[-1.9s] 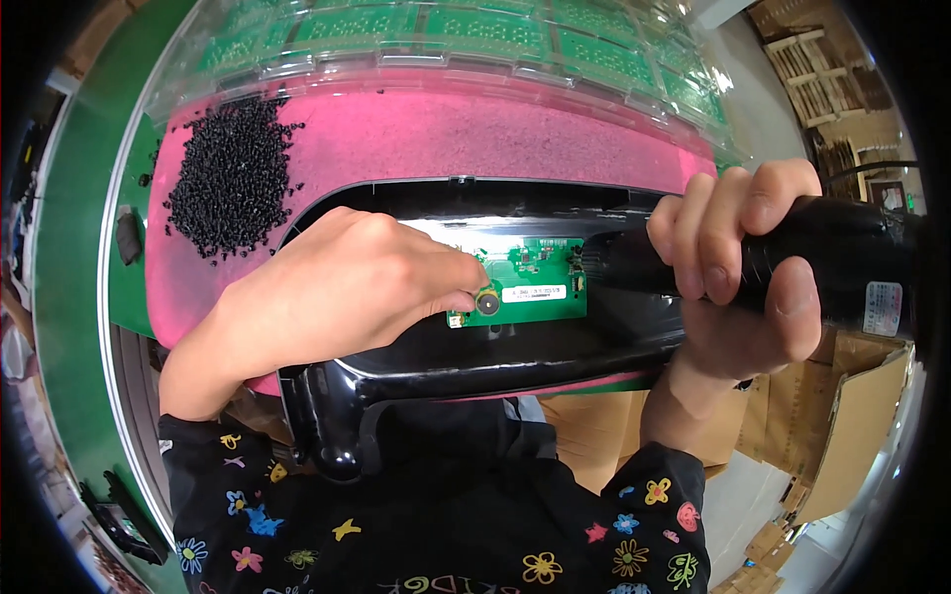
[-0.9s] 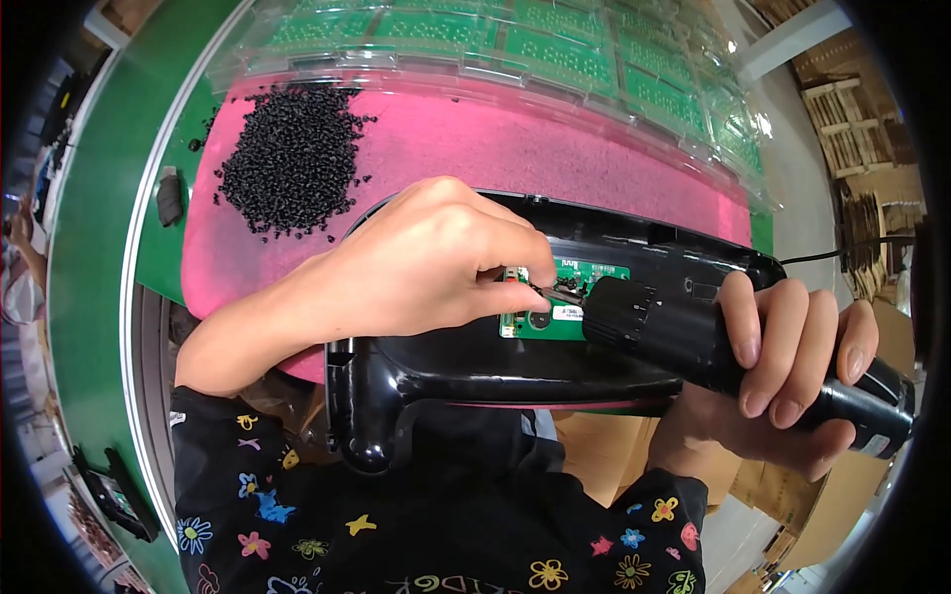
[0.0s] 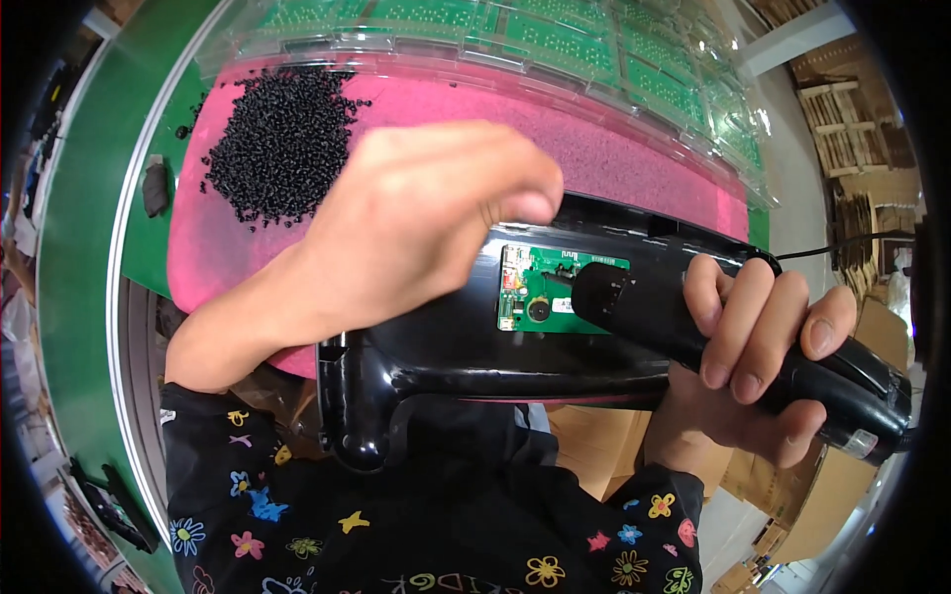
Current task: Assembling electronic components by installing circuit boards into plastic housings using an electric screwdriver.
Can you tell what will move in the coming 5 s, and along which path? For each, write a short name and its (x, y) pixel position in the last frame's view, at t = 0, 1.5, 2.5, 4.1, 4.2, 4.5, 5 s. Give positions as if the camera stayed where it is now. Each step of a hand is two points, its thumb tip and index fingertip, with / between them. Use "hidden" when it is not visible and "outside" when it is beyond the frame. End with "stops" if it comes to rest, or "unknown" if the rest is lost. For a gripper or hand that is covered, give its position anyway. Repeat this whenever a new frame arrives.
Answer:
black electric screwdriver: (721, 339) (728, 330) (730, 388) (783, 378) (784, 376) (781, 366) (787, 341)
left hand: (528, 195)/(532, 192) (538, 300)/(529, 265) (544, 234)/(500, 235) (505, 329)/(574, 265) (500, 324)/(570, 261) (485, 315)/(546, 257) (506, 290)/(544, 233)
right hand: (806, 452)/(830, 337) (863, 423)/(862, 345) (663, 539)/(699, 375) (840, 459)/(836, 374) (832, 446)/(825, 364) (830, 404)/(806, 335) (802, 383)/(766, 305)

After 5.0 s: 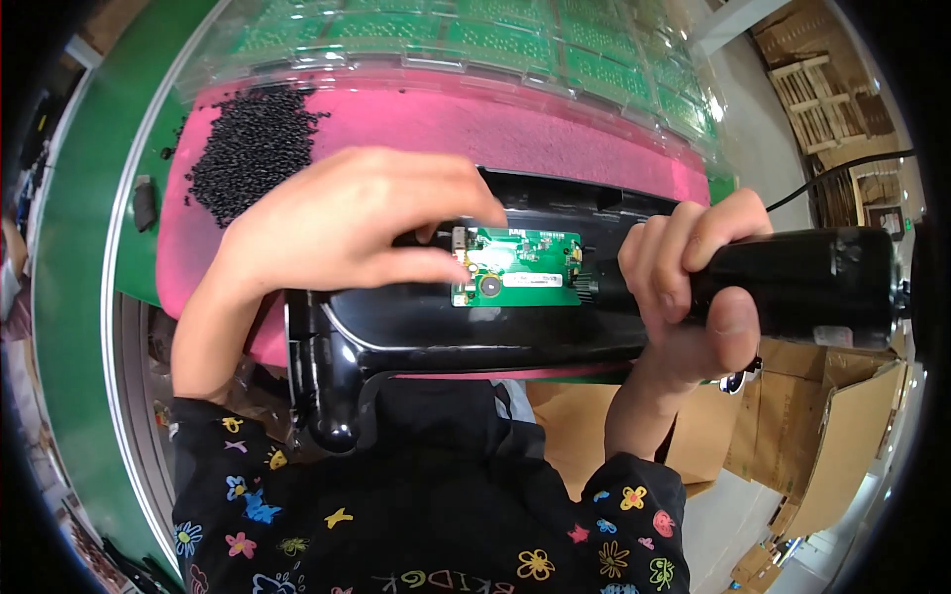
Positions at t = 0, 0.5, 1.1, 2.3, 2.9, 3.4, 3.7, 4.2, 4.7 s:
black electric screwdriver: (743, 285) (711, 171) (689, 161) stops
black plastic housing: (532, 319) (532, 319) (577, 262) (556, 299) (56, 271) hidden hidden hidden (57, 342)
green circuit board: (517, 267) (517, 267) (550, 283) (503, 354) (61, 318) hidden hidden hidden (67, 366)
black plastic housing: hidden hidden hidden hidden hidden (662, 406) (662, 406) (675, 384) hidden
left hand: (462, 263)/(490, 209) (332, 357)/(325, 394) (365, 362)/(397, 355) (277, 428)/(355, 406) (81, 322)/(90, 276) (113, 121)/(123, 96) (260, 112)/(297, 76) (578, 394)/(599, 360) (605, 376)/(634, 358)
right hand: (740, 297)/(702, 242) (763, 208)/(750, 180) unknown

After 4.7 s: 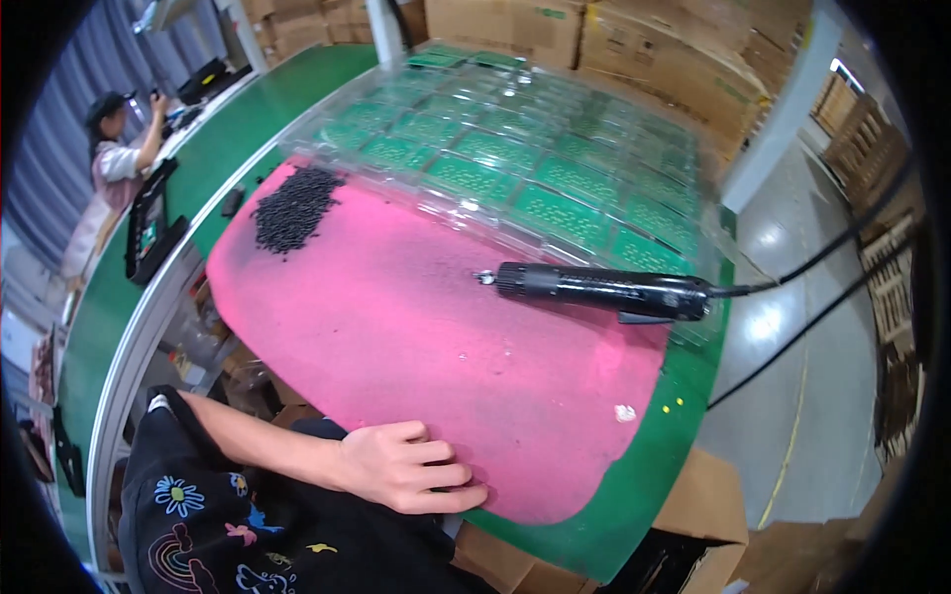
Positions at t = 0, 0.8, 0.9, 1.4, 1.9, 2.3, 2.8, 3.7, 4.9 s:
black plastic housing: hidden hidden hidden outside hidden (479, 411) (406, 354) stops
green circuit board: hidden hidden hidden hidden hidden hidden (447, 45) (492, 49) (315, 223)
left hand: (451, 485)/(483, 481) (461, 494)/(491, 488) (458, 494)/(489, 487) (448, 497)/(485, 489) (407, 551)/(450, 534) (262, 391)/(264, 365) (402, 287)/(400, 277) (398, 272)/(396, 261) (341, 281)/(362, 183)
right hand: (596, 351)/(611, 334) (553, 463)/(567, 448) (579, 480)/(595, 465) outside unknown

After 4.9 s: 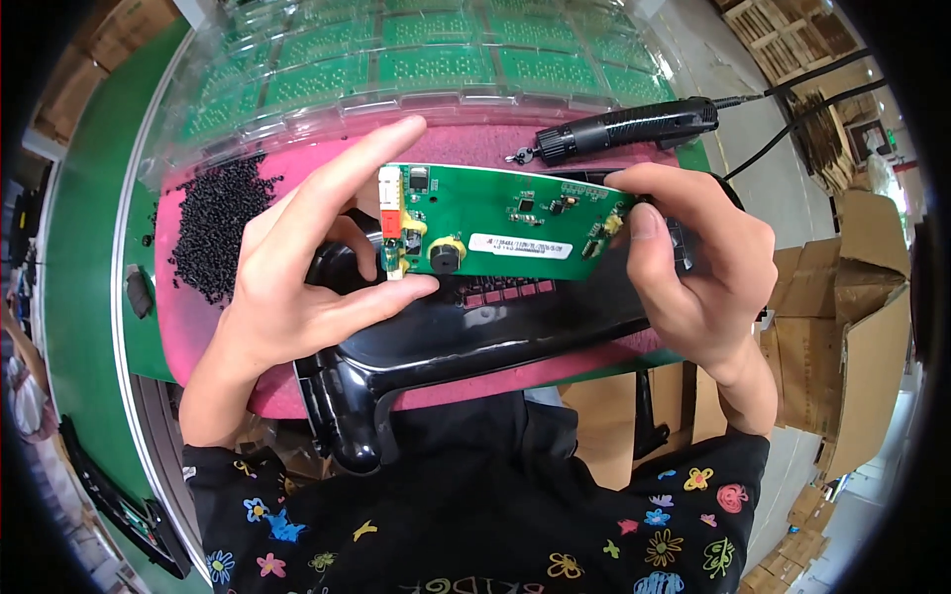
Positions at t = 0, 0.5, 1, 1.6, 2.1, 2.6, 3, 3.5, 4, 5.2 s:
black electric screwdriver: (624, 128) (624, 128) (624, 128) (624, 128) (624, 128) (624, 128) (610, 86) (592, 88) (571, 178) (691, 205)
green circuit board: (502, 223) (519, 281) (497, 260) (502, 259) (491, 260) (467, 271) (467, 271) (467, 271) (467, 271) (499, 267)
few small black screws: hidden hidden hidden hidden hidden hidden hidden (333, 157) (455, 243) hidden
left hand: (426, 274)/(396, 121) (424, 334)/(455, 228) (427, 326)/(433, 239) (429, 325)/(434, 239) (444, 326)/(440, 235) (255, 166)/(265, 147) (281, 177)/(283, 160) (320, 167)/(324, 150) (437, 250)/(445, 230) (427, 245)/(444, 229)
right hand: (645, 209)/(626, 175) (607, 316)/(614, 250) (567, 304)/(574, 233) (566, 299)/(564, 230) (574, 300)/(571, 228) (716, 144)/(725, 103) (708, 56)/(738, 40) (778, 95)/(675, 16) (842, 257)/(740, 74) (842, 279)/(778, 173)

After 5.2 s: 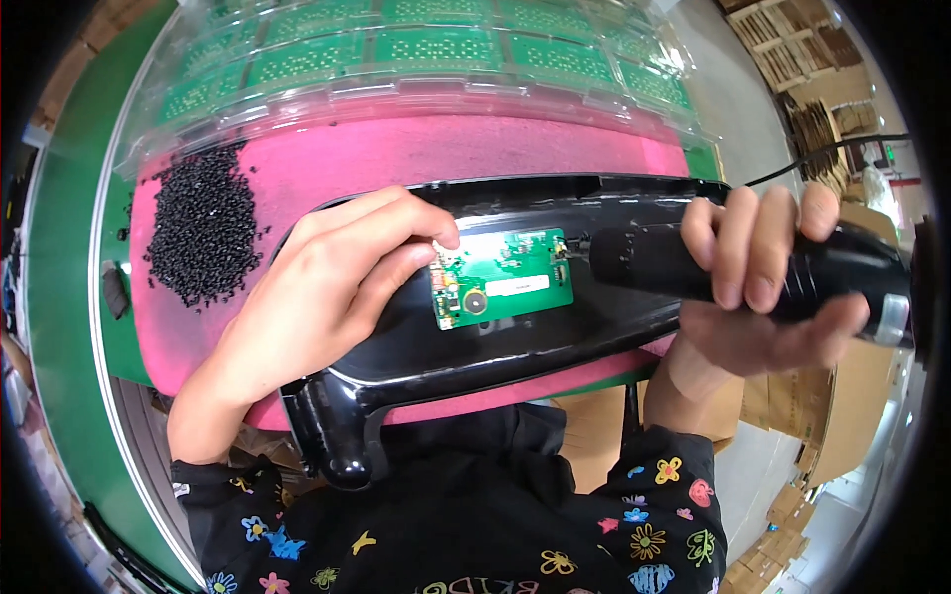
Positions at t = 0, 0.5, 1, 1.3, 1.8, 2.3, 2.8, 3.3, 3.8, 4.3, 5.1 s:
black electric screwdriver: (750, 270) (749, 234) (724, 202) (725, 206) (666, 401) (643, 389) (681, 260) (627, 283) (598, 302) (636, 356) (631, 235)
few small black screws: hidden hidden hidden hidden (462, 275) (454, 295) hidden hidden hidden (455, 278) hidden
left hand: (425, 251)/(444, 234) (405, 291)/(451, 271) (392, 295)/(453, 267) (386, 292)/(451, 266) (441, 288)/(448, 249) (434, 296)/(447, 263) (379, 210)/(376, 175) (384, 232)/(399, 194) (395, 249)/(403, 208) (438, 300)/(439, 271) (369, 192)/(387, 158)
right hand: (861, 340)/(818, 221) (825, 245)/(751, 166) (763, 211)/(680, 135) (743, 207)/(658, 132) unknown

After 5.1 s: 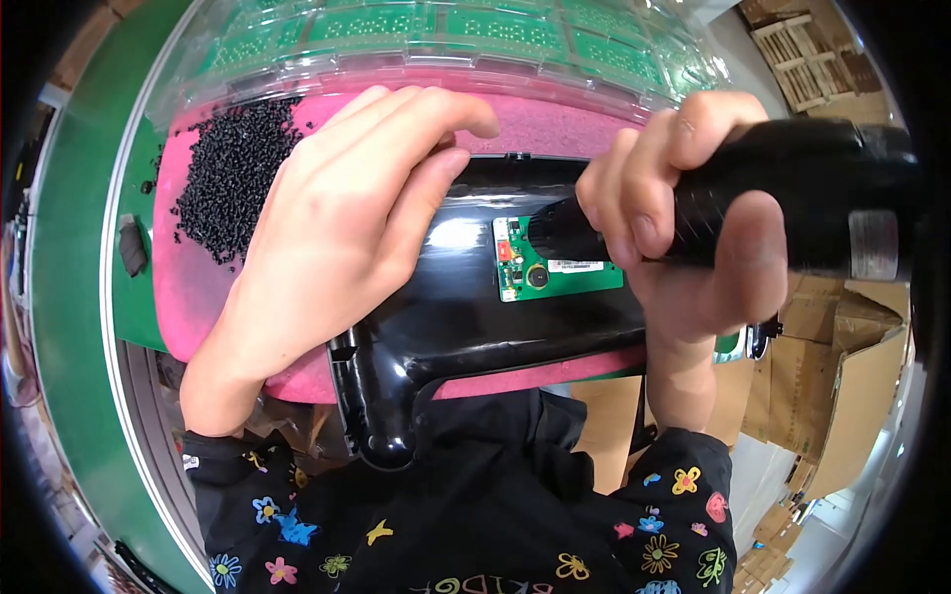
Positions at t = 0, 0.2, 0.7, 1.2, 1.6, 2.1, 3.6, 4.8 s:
black electric screwdriver: (728, 208) (697, 173) (735, 217) (735, 281) (732, 295) (739, 298) (732, 316) (806, 272)
left hand: (449, 155)/(475, 124) (441, 163)/(470, 121) (473, 231)/(509, 181) (500, 255)/(547, 197) (510, 265)/(550, 176) (521, 271)/(535, 151) (470, 260)/(479, 232) (467, 228)/(485, 180)
right hand: (758, 250)/(663, 131) (689, 188)/(597, 94) (804, 230)/(690, 134) (884, 345)/(847, 227) (878, 380)/(855, 260) (885, 383)/(860, 259) (720, 458)/(664, 277) (836, 321)/(778, 229)

